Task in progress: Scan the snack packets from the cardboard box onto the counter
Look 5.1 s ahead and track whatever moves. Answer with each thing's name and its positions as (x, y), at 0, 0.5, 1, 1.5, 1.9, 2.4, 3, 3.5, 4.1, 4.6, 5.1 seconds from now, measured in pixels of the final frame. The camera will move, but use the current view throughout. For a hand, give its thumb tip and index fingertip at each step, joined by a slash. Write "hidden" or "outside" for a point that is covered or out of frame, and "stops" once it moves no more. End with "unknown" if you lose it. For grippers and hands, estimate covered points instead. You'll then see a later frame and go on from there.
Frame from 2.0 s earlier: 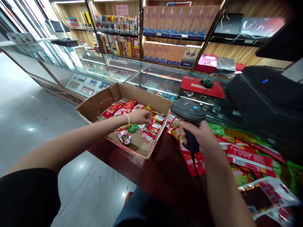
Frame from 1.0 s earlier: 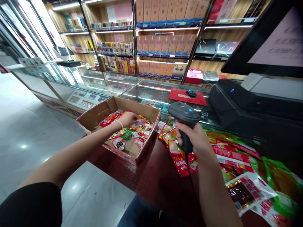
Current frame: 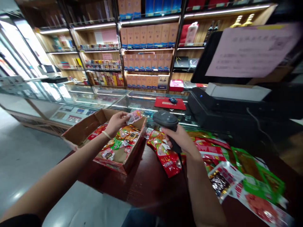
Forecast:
black handheld barcode scanner: (168, 125) (238, 125) (249, 126) (208, 119) (168, 121) (161, 119) (163, 123) (154, 129) (154, 129) (147, 133) (198, 120)
small pink and white snack packet: (135, 117) (172, 129) (184, 146) (170, 142) stops
small yellow and white snack packet: hidden hidden hidden hidden hidden (137, 133) (132, 120) (125, 116) (125, 117) (125, 116) (154, 123)
left hand: (133, 116)/(131, 117) (176, 128)/(173, 129) (189, 150)/(191, 147) (153, 118)/(151, 116) (132, 119)/(132, 118) (137, 134)/(141, 131) (132, 120)/(131, 121) (125, 119)/(124, 117) (125, 117)/(122, 117) (125, 116)/(123, 117) (154, 124)/(150, 123)
right hand: (162, 129)/(165, 130) (229, 122)/(229, 128) (240, 124)/(236, 128) (200, 119)/(198, 121) (162, 122)/(164, 125) (155, 122)/(158, 126) (156, 125)/(158, 129) (147, 133)/(152, 138) (146, 133)/(151, 136) (141, 136)/(147, 139) (190, 121)/(193, 125)

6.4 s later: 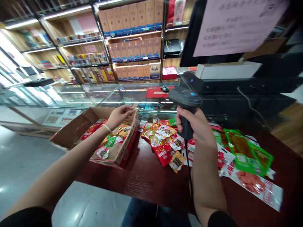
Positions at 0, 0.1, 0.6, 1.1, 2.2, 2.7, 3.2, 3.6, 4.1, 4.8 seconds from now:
black handheld barcode scanner: (186, 106) (173, 109) (146, 116) (145, 116) (132, 127) (160, 110) (211, 102) (222, 101) (185, 106) (141, 120)
small yellow and white snack packet: (124, 132) (124, 132) (124, 132) (123, 131) (113, 113) (119, 111) (169, 137) (171, 145) stops
left hand: (133, 112)/(132, 110) (123, 113)/(123, 111) (120, 126)/(121, 125) (125, 135)/(125, 133) (112, 113)/(111, 112) (116, 111)/(113, 112) (170, 134)/(166, 133) (170, 133)/(170, 132) (139, 117)/(141, 116) (123, 131)/(123, 129)
right hand: (176, 109)/(179, 113) (165, 112)/(168, 116) (139, 120)/(144, 123) (137, 120)/(142, 123) (127, 132)/(134, 132) (153, 114)/(158, 120) (203, 104)/(200, 108) (215, 102)/(208, 107) (177, 109)/(177, 112) (135, 123)/(142, 128)

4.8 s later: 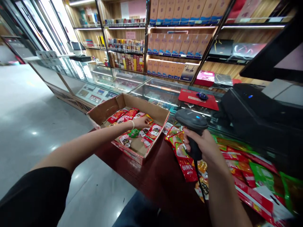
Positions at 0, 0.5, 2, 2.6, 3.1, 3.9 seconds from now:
black handheld barcode scanner: (192, 128) (199, 126) (266, 173) (257, 170) (233, 170) (246, 173)
small pink and white snack packet: (154, 131) (156, 127) (213, 147) (194, 145) (190, 142) (192, 144)
left hand: (151, 127)/(150, 124) (159, 131)/(155, 130) (214, 147)/(207, 141) (193, 151)/(193, 144) (190, 149)/(187, 137) (192, 147)/(187, 141)
right hand: (183, 129)/(187, 136) (191, 128)/(190, 131) (253, 171)/(248, 181) (249, 169)/(245, 179) (225, 171)/(225, 166) (237, 175)/(237, 179)

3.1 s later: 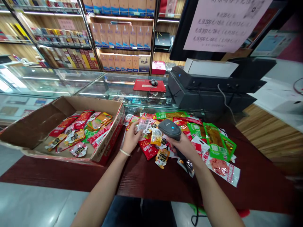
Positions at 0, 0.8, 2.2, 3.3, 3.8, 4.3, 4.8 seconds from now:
black handheld barcode scanner: (171, 134) (176, 132) (117, 113) (121, 110) (142, 113) (183, 118) (175, 124)
small pink and white snack packet: (142, 125) (144, 126) hidden hidden hidden (163, 139) (163, 139)
long red snack packet: (100, 135) (100, 135) (100, 135) (97, 119) (84, 104) (140, 118) (144, 119)
left hand: (143, 130)/(140, 121) (144, 128)/(141, 125) (77, 115)/(79, 111) (92, 127)/(88, 125) (87, 115)/(91, 109) (140, 119)/(143, 122) (143, 127)/(141, 122)
right hand: (166, 137)/(168, 133) (171, 136)/(174, 139) (107, 114)/(114, 118) (113, 112)/(119, 117) (133, 116)/(136, 119) (177, 119)/(177, 125) (169, 125)/(171, 132)

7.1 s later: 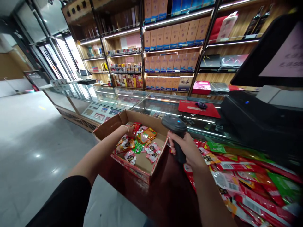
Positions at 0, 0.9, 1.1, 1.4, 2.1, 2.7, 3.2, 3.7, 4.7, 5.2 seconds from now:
black handheld barcode scanner: (175, 131) (182, 135) (185, 137) (200, 147) (287, 182) (227, 156) (181, 139) (179, 134) (196, 146) (194, 150)
long red snack packet: (135, 129) (140, 117) (145, 120) (156, 125) (196, 153) (190, 155) stops
small pink and white snack packet: (152, 149) (152, 149) (152, 149) (152, 149) (152, 149) (152, 149) (152, 149) (152, 146) (149, 142) (144, 125)
left hand: (137, 137)/(136, 129) (135, 123)/(133, 122) (141, 126)/(139, 124) (153, 132)/(150, 131) (194, 172)/(198, 163) (161, 137)/(161, 135) (145, 141)/(146, 140) (147, 152)/(152, 147) (148, 139)/(147, 139) (145, 129)/(140, 125)
right hand: (169, 132)/(171, 138) (175, 136)/(178, 139) (179, 140)/(183, 138) (192, 151)/(197, 156) (268, 179)/(273, 191) (217, 157)/(218, 161) (173, 140)/(177, 145) (172, 136)/(175, 140) (188, 149)/(193, 156) (185, 153)/(191, 161)

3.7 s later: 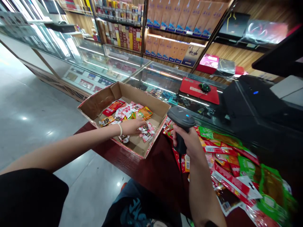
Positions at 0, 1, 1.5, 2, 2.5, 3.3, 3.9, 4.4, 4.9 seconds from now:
black handheld barcode scanner: (181, 124) (197, 140) (193, 143) (185, 142) (235, 159) (253, 173) (221, 154) (193, 142) (196, 142)
small pink and white snack packet: (146, 128) (144, 124) (142, 107) (144, 109) (178, 132) (185, 168) stops
left hand: (141, 133)/(147, 128) (143, 121)/(142, 121) (142, 113)/(137, 107) (143, 113)/(137, 111) (179, 133)/(174, 131) (191, 138)/(196, 137) (147, 120)/(146, 119) (144, 141)/(151, 132) (145, 132)/(149, 130)
right hand: (172, 126)/(174, 128) (189, 143)/(190, 147) (183, 145)/(186, 151) (177, 146)/(182, 151) (226, 160)/(226, 167) (241, 173)/(241, 182) (211, 157)/(213, 166) (183, 144)/(188, 153) (186, 145)/(191, 153)

